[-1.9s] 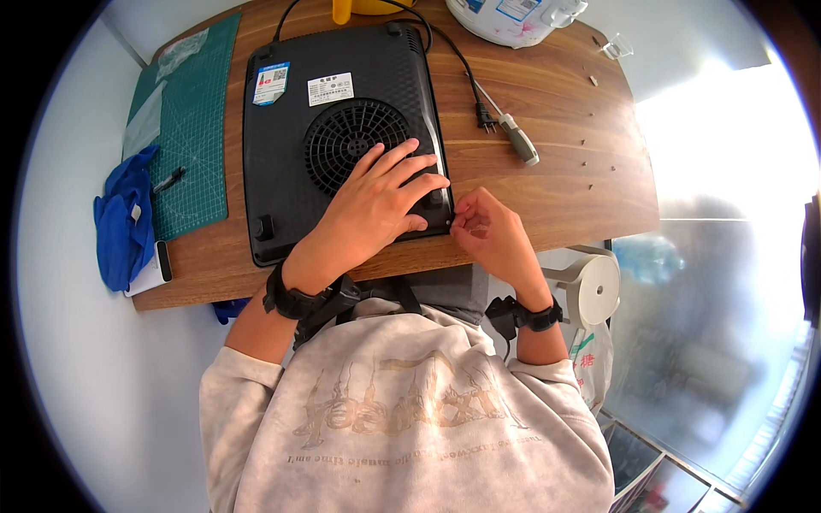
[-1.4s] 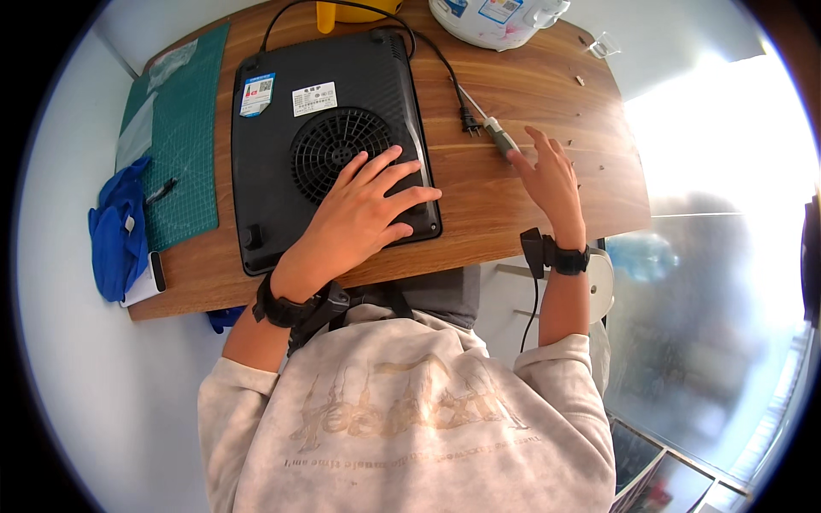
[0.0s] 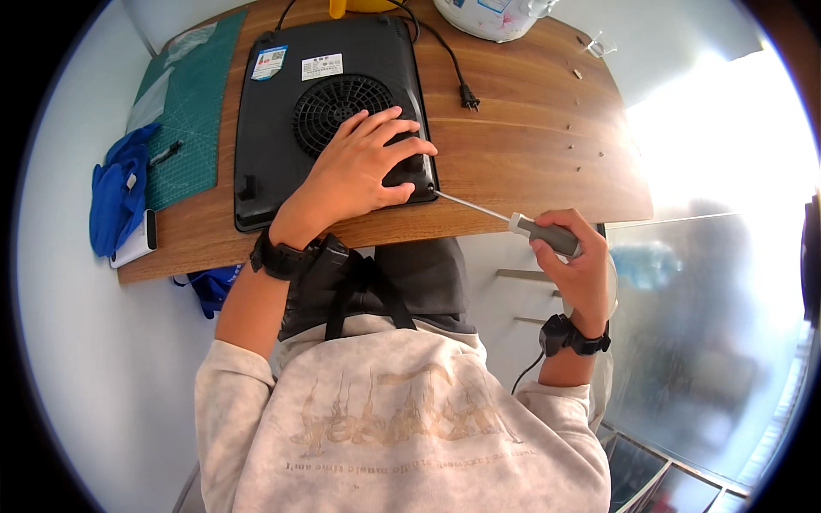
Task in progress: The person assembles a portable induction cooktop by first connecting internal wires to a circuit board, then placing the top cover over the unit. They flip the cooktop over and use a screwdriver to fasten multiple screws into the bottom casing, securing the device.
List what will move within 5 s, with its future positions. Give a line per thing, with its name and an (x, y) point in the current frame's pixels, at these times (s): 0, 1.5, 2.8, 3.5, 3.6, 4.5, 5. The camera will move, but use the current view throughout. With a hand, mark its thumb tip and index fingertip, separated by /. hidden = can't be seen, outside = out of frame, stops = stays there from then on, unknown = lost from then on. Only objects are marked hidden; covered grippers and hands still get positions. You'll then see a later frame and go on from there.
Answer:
gray-handled screwdriver: (529, 227) (523, 212) (517, 195) (477, 164) (476, 163) (479, 142) (494, 147)
right hand: (537, 241)/(542, 222) (541, 230)/(543, 209) (545, 219)/(535, 196) (532, 192)/(520, 134) (528, 189)/(520, 134) (493, 152)/(501, 109) (504, 144)/(520, 123)

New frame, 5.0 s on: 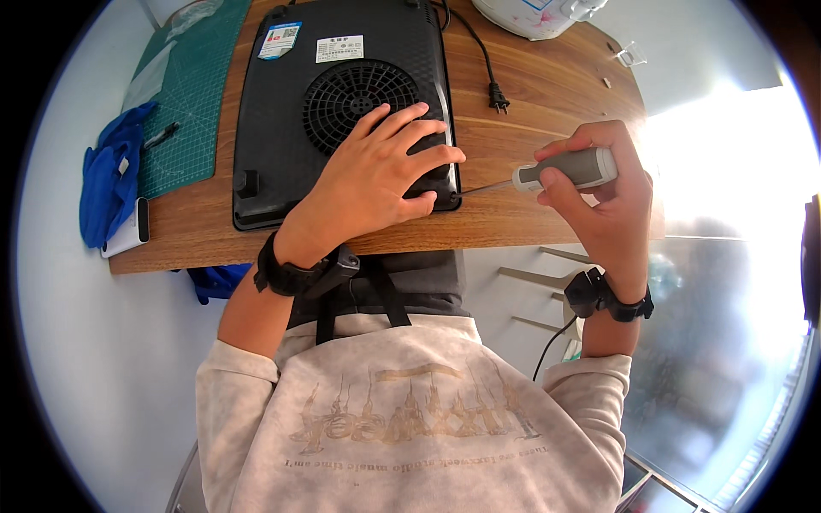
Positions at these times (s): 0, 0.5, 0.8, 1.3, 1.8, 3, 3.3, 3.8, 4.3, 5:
gray-handled screwdriver: (540, 176) (541, 170) (544, 171) (521, 178) (516, 183) (507, 182) (512, 175) (512, 164) (512, 162) (512, 170)
right hand: (544, 167)/(564, 147) (546, 161)/(567, 140) (550, 163)/(572, 139) (569, 183)/(572, 150) (540, 202)/(575, 164) (482, 206)/(568, 170) (486, 164)/(584, 158) (492, 145)/(571, 143) (552, 165)/(559, 122) (525, 174)/(554, 133)

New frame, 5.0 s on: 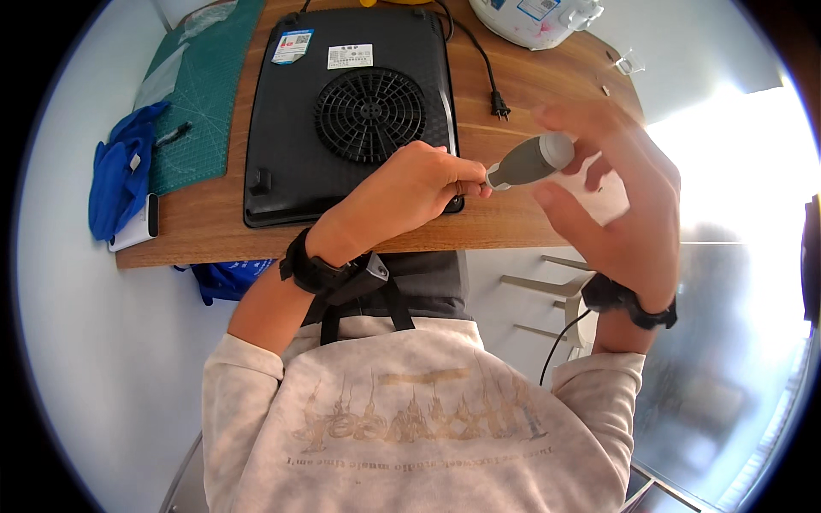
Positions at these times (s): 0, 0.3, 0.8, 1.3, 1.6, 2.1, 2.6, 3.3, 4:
gray-handled screwdriver: (511, 169) (508, 164) (512, 176) (514, 161) (513, 173) (508, 156) (506, 172) (508, 170) (509, 150)
left hand: (465, 188)/(480, 188) (467, 188)/(486, 186) (478, 193)/(480, 185) (480, 185)/(492, 179) (473, 188)/(481, 181) (477, 181)/(480, 172) (457, 184)/(475, 177) (477, 189)/(480, 170) (492, 172)/(507, 144)
right hand: (521, 170)/(548, 132) (540, 167)/(546, 122) (499, 157)/(585, 166) (546, 168)/(550, 129) (522, 153)/(573, 153) (534, 141)/(562, 136) (513, 145)/(576, 166) (510, 135)/(567, 155) (506, 150)/(524, 108)

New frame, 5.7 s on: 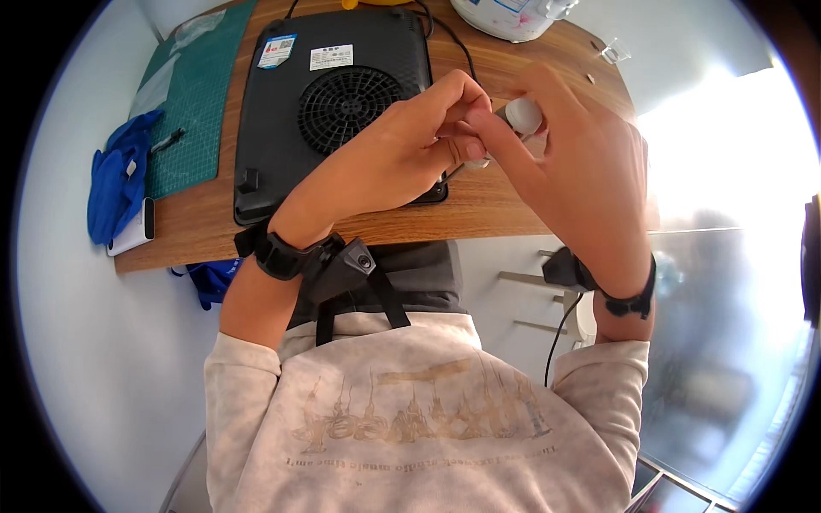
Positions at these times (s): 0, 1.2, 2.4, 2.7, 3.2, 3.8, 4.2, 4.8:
black induction cooktop: (336, 113) (336, 113) (330, 117) (338, 111) (338, 110) (349, 113) (350, 116) (357, 114)
gray-handled screwdriver: (490, 144) (496, 155) (490, 221) (477, 222) (465, 213) (496, 203) (499, 205) (602, 178)
left hand: (474, 149)/(485, 123) (482, 159)/(496, 134) (238, 215)/(226, 200) (239, 219)/(226, 199) (236, 222)/(229, 208) (254, 235)/(249, 228) (253, 236)/(248, 223) (270, 210)/(272, 194)
right hand: (489, 116)/(522, 109) (492, 143)/(537, 131) (473, 208)/(470, 189) (449, 212)/(450, 188) (430, 203)/(445, 184) (463, 190)/(471, 175) (473, 190)/(474, 180) (619, 142)/(624, 158)

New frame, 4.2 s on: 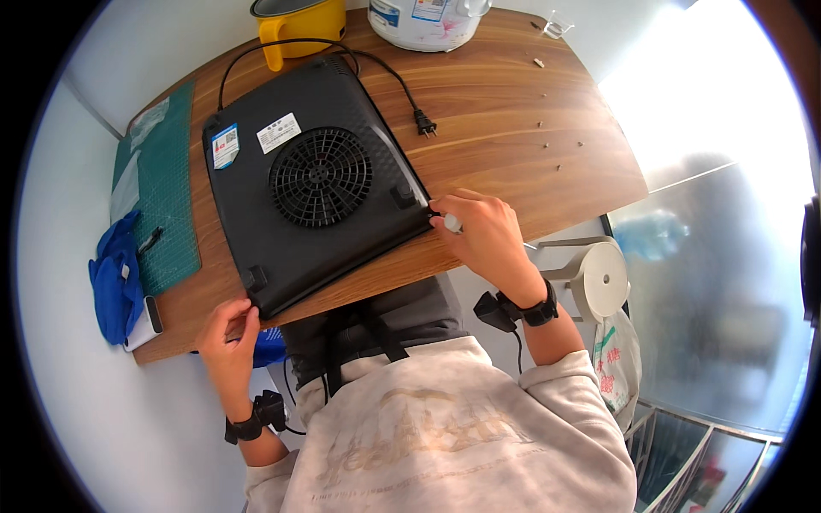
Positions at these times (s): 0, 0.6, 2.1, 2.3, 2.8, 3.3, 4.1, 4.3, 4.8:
black induction cooktop: (305, 180) (307, 182) (308, 180) (309, 180) (309, 179) (308, 179) (318, 184) (323, 181) (351, 169)
gray-handled screwdriver: (468, 228) (555, 185) (475, 173) (472, 175) (470, 174) (595, 174) (580, 159) (565, 174) (477, 270)
small metal screw: (400, 233) (400, 233) (431, 213) (431, 213) (431, 213) (428, 215) hidden hidden hidden
small metal screw: (559, 167) (559, 167) (559, 167) (559, 167) (559, 167) (559, 167) (556, 163) (536, 174) (432, 272)
left hand: (249, 312)/(242, 302) (254, 292)/(251, 277) (316, 277)/(306, 246) (316, 278)/(307, 247) (303, 277)/(298, 252) (266, 296)/(246, 262) (296, 304)/(289, 266) (315, 297)/(315, 266) (370, 262)/(383, 242)
right hand: (439, 221)/(438, 210) (563, 141)/(574, 156) (456, 137)/(489, 127) (450, 143)/(485, 133) (451, 146)/(489, 132) (589, 141)/(599, 138) (560, 164)/(563, 161) (540, 178)/(541, 173) (445, 273)/(442, 265)

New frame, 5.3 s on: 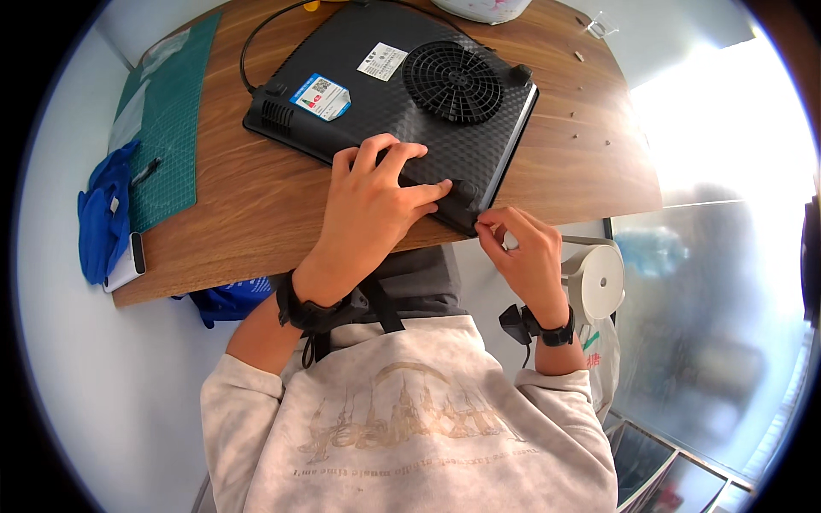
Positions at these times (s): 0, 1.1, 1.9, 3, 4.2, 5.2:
gray-handled screwdriver: (509, 240) (513, 257) (512, 255) (584, 233) (556, 215) (542, 226)
left hand: (428, 205)/(443, 188) (421, 204)/(440, 186) (461, 218)/(467, 209) (454, 225)/(469, 211) stops
right hand: (482, 228)/(483, 225) (479, 235)/(480, 236) (482, 243)/(480, 229) (597, 250)/(629, 210) (568, 224)/(582, 183) (582, 241)/(567, 231)

